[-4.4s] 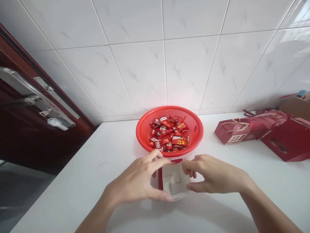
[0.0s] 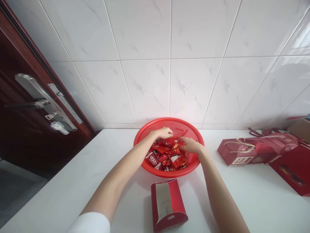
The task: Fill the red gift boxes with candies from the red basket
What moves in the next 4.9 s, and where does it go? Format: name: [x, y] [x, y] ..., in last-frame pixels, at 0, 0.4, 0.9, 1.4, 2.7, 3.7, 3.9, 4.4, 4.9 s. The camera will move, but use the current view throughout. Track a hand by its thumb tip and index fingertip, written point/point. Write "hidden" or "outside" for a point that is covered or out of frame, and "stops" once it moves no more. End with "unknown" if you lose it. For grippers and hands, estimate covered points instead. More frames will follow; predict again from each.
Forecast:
handful of red wrapped candies: [181, 143] [180, 141] [179, 133] [183, 126] [186, 128] [182, 131] [182, 131] [183, 129] [183, 132]
left hand: [175, 138]/[172, 138] [179, 148]/[178, 144] [183, 135]/[177, 133] [185, 136]/[185, 134] [162, 148]/[165, 142] [178, 135]/[176, 130] [182, 132]/[180, 130] [181, 134]/[180, 126] [183, 133]/[181, 133]
right hand: [183, 148]/[177, 143] [184, 146]/[177, 143] [177, 137]/[177, 134] [180, 128]/[180, 128] [185, 127]/[185, 127] [182, 128]/[183, 128] [182, 128]/[184, 128] [179, 130]/[182, 129] [179, 130]/[182, 130]

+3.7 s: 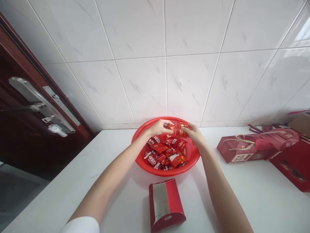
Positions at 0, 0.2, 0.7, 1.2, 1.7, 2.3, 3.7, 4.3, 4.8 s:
left hand: [176, 134]/[174, 129] [180, 130]/[178, 129] [179, 133]/[178, 125] [180, 132]/[179, 131] [162, 155]/[166, 148] [164, 137]/[170, 138] [163, 159]/[167, 159] [164, 171]/[167, 163] [173, 143]/[169, 144]

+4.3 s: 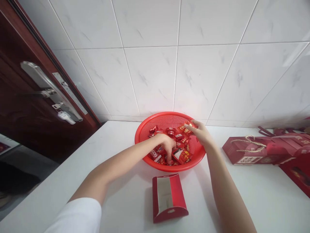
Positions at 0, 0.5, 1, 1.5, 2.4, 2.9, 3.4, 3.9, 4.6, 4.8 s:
handful of red wrapped candies: [187, 129] [187, 129] [188, 129] [189, 129] [207, 126] [208, 126] [204, 125] stops
left hand: [167, 165]/[170, 157] [177, 139]/[174, 139] [179, 121]/[176, 125] [180, 127]/[175, 135] [173, 159]/[168, 158] [169, 150]/[173, 153] [173, 137]/[175, 138] [163, 145]/[169, 148] [166, 138]/[172, 142] [158, 133]/[162, 135]
right hand: [183, 124]/[185, 126] [184, 123]/[185, 125] [187, 122]/[186, 122] [188, 123]/[188, 123] [205, 121]/[206, 123] [205, 120]/[207, 124] [200, 122]/[204, 125] stops

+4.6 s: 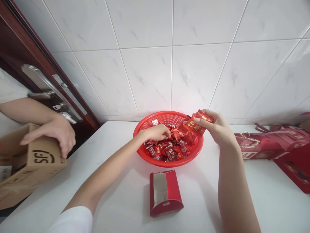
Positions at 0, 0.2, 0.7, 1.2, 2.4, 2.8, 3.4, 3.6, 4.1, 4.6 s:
handful of red wrapped candies: [197, 123] [196, 123] [196, 123] [196, 124] [195, 124] [196, 124] [186, 143] [180, 148] [175, 155] [176, 154]
left hand: [163, 137]/[169, 140] [155, 132]/[160, 134] [153, 143]/[155, 143] [154, 145]/[154, 143] [179, 153]/[181, 149] [180, 144]/[176, 144] [169, 132]/[167, 141] [166, 138]/[163, 135] [163, 146]/[161, 142] [161, 149]/[167, 142]
right hand: [192, 118]/[196, 121] [192, 119]/[196, 122] [191, 119]/[196, 122] [192, 119]/[196, 121] [191, 120]/[196, 122] [192, 120]/[197, 121] [178, 145]/[176, 132] [172, 154]/[167, 138] [166, 159]/[162, 144] [167, 157]/[162, 141]

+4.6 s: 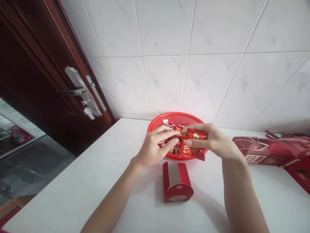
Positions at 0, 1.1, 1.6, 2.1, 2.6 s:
handful of red wrapped candies: [191, 144] [193, 141] [190, 147] [193, 150] [179, 164]
left hand: [177, 140]/[182, 134] [174, 136]/[171, 131] [176, 140]/[173, 134] [177, 171]/[166, 181] [178, 199]/[180, 175]
right hand: [184, 144]/[178, 134] [185, 140]/[187, 136] [185, 152]/[184, 146] [195, 157]/[191, 147] [189, 174]/[177, 161]

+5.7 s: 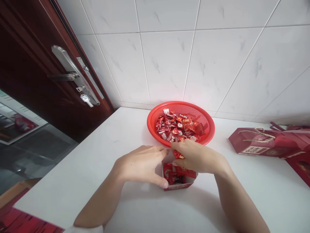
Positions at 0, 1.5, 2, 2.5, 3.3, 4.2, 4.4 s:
small red gift box: [178, 173] [175, 169] [167, 169] [168, 173] [172, 176] [171, 172] [171, 171]
handful of red wrapped candies: [176, 168] [165, 168] [165, 168] [165, 168] hidden hidden hidden
left hand: [168, 186]/[169, 163] [170, 180]/[167, 163] [164, 169]/[159, 157] [164, 158]/[163, 163] [169, 194]/[180, 157] [166, 169]/[159, 165] [166, 169]/[161, 165]
right hand: [177, 160]/[179, 158] [190, 158]/[181, 158] [184, 160]/[180, 157] [180, 165]/[180, 170] [186, 172]/[182, 168] [184, 168]/[181, 170] [184, 170]/[180, 170]

